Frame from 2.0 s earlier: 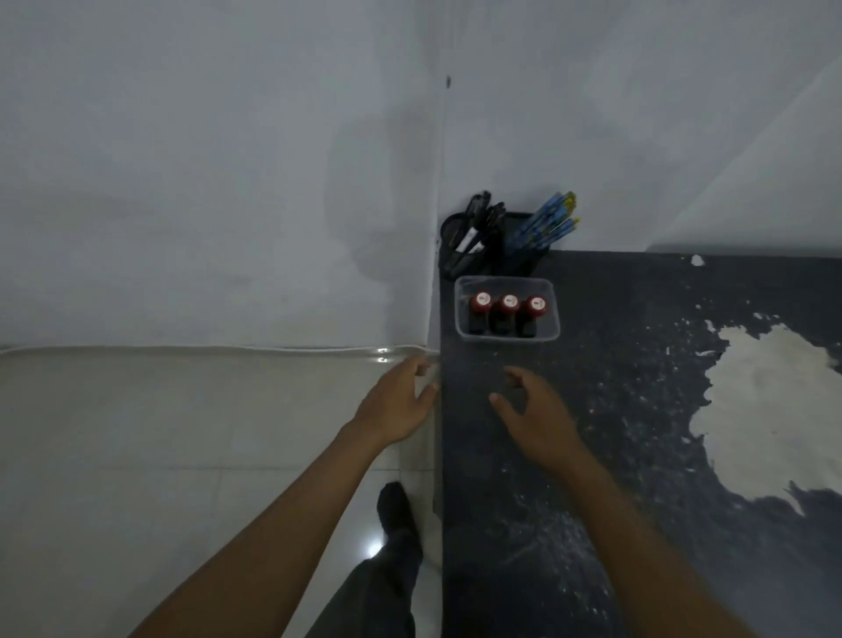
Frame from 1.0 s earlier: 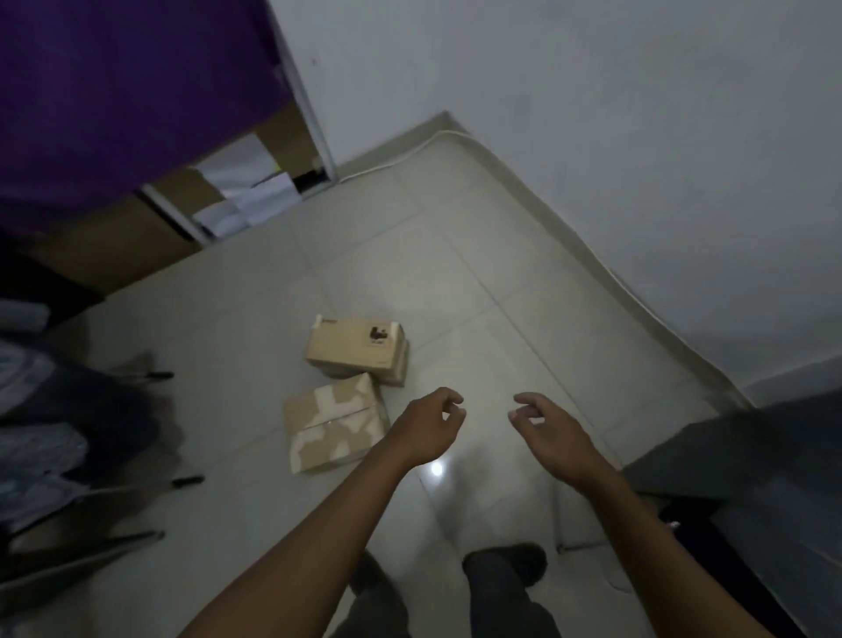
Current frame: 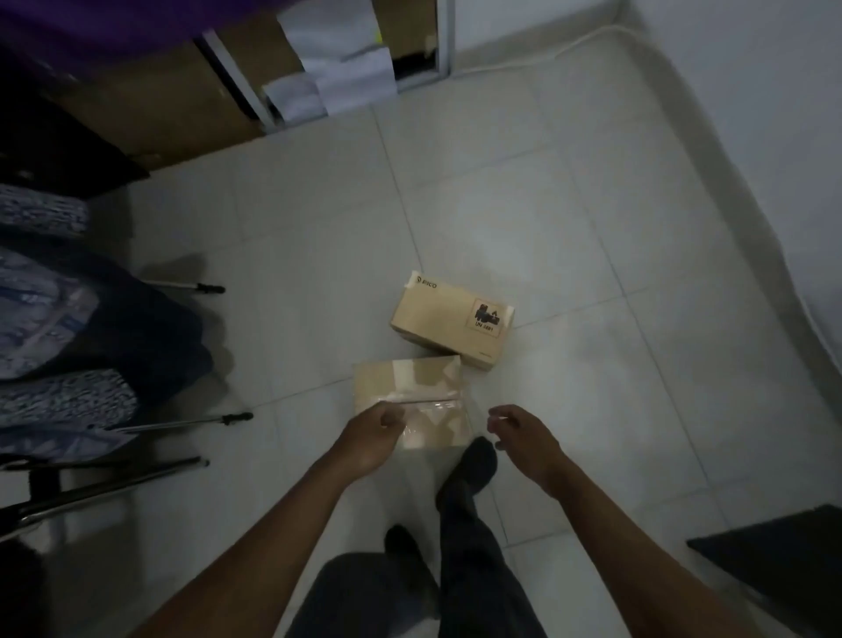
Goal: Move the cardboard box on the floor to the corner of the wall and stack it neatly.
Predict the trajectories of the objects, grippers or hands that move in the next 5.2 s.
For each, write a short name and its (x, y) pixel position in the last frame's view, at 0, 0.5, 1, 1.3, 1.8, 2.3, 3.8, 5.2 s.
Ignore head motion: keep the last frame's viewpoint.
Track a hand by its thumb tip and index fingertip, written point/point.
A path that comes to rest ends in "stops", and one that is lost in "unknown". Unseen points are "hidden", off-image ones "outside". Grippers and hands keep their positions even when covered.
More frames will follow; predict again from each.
cardboard box with torn tape patches: (410, 401) (410, 401) (413, 410) (400, 409) (320, 359) (273, 226) outside outside
left hand: (402, 416)/(407, 409) (340, 378)/(342, 393) (359, 381)/(374, 388) (332, 363)/(355, 376) (229, 319)/(238, 313) (186, 200)/(160, 125) outside outside
right hand: (490, 420)/(486, 419) (466, 390)/(465, 405) (457, 378)/(444, 386) (455, 368)/(437, 379) (382, 341)/(412, 334) (328, 241)/(449, 183) outside outside

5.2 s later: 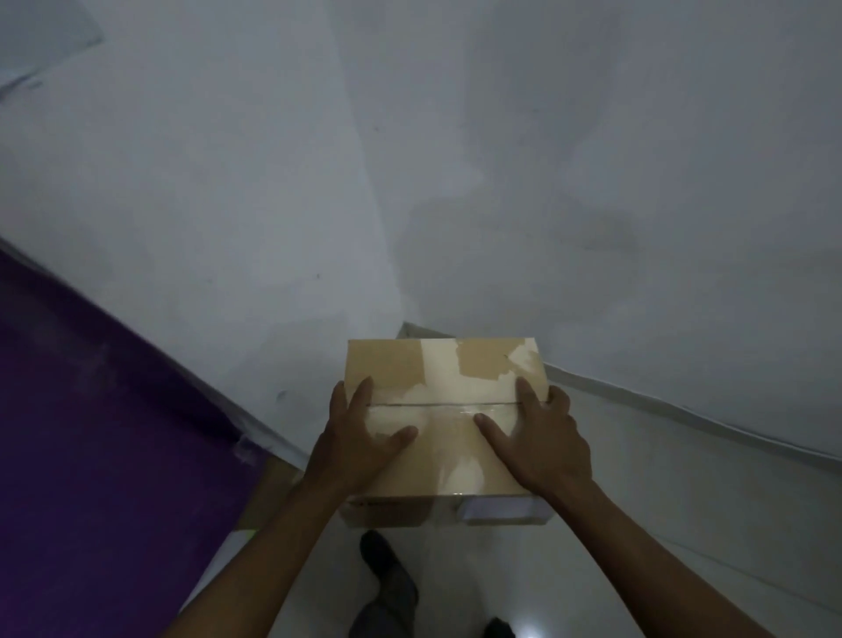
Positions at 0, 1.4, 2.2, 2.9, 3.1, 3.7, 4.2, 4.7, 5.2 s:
cardboard box with torn tape patches: (446, 424) (449, 378) (442, 372) stops
left hand: (415, 426)/(367, 377) (429, 370)/(417, 352) (418, 362)/(408, 350) (415, 334)/(409, 322) (407, 309)/(402, 301) (393, 347)/(393, 340) (348, 449)/(358, 432) outside/(489, 614) outside
right hand: (479, 416)/(524, 379) (457, 373)/(478, 364) (450, 378)/(471, 381) (456, 343)/(477, 339) (459, 324)/(481, 320) (446, 368)/(469, 355) (392, 474)/(439, 448) outside outside

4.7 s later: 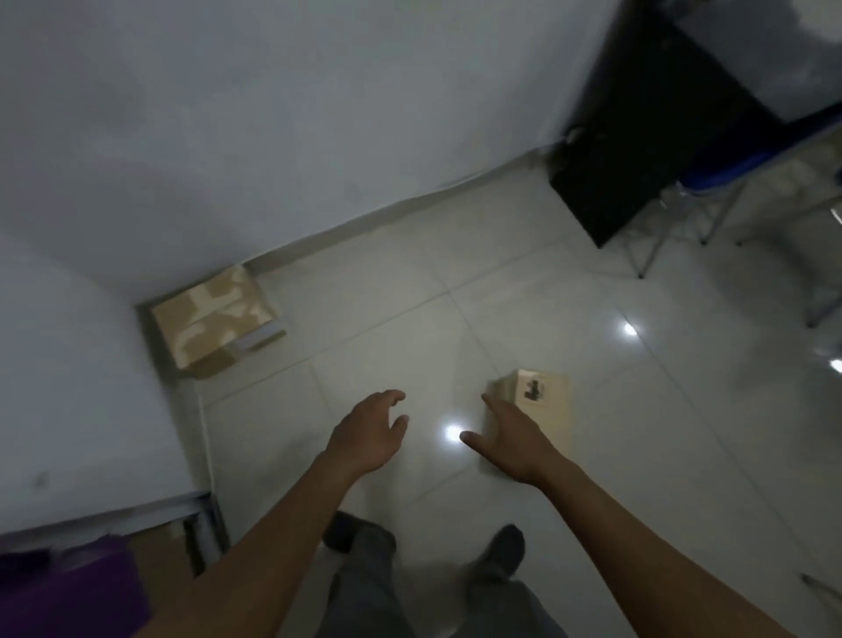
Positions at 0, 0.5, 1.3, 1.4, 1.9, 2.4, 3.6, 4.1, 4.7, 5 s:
PICO cardboard box: (537, 410) (537, 410) (537, 410) (537, 410) (539, 442) (513, 419) (478, 403) (479, 404) (480, 404) (491, 411)
left hand: (407, 414)/(402, 392) (582, 451)/(563, 426) (558, 434)/(528, 422) (551, 429)/(518, 421) (539, 438)/(512, 440) (507, 415)/(477, 410) (494, 412)/(461, 403) (490, 403)/(458, 392) (487, 407)/(443, 405) (500, 410)/(449, 412)
right hand: (462, 431)/(486, 391) (613, 459)/(620, 422) (564, 404)/(554, 380) (560, 406)/(544, 379) (540, 410)/(512, 384) (523, 391)/(510, 362) (511, 401)/(510, 371) (498, 394)/(500, 359) (505, 382)/(510, 361) (522, 387)/(526, 363)

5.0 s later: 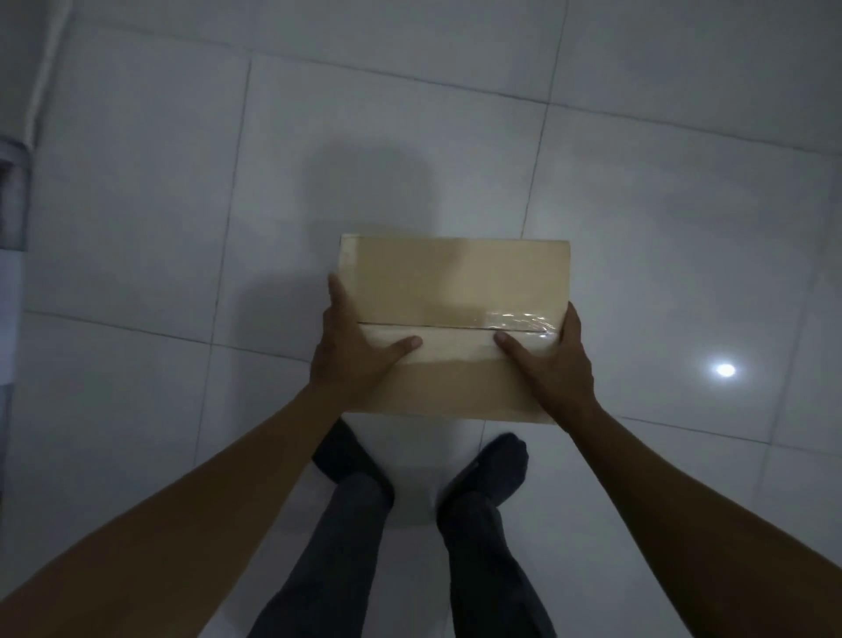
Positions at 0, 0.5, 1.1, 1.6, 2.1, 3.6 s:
PICO cardboard box: (454, 328) hidden hidden hidden hidden outside

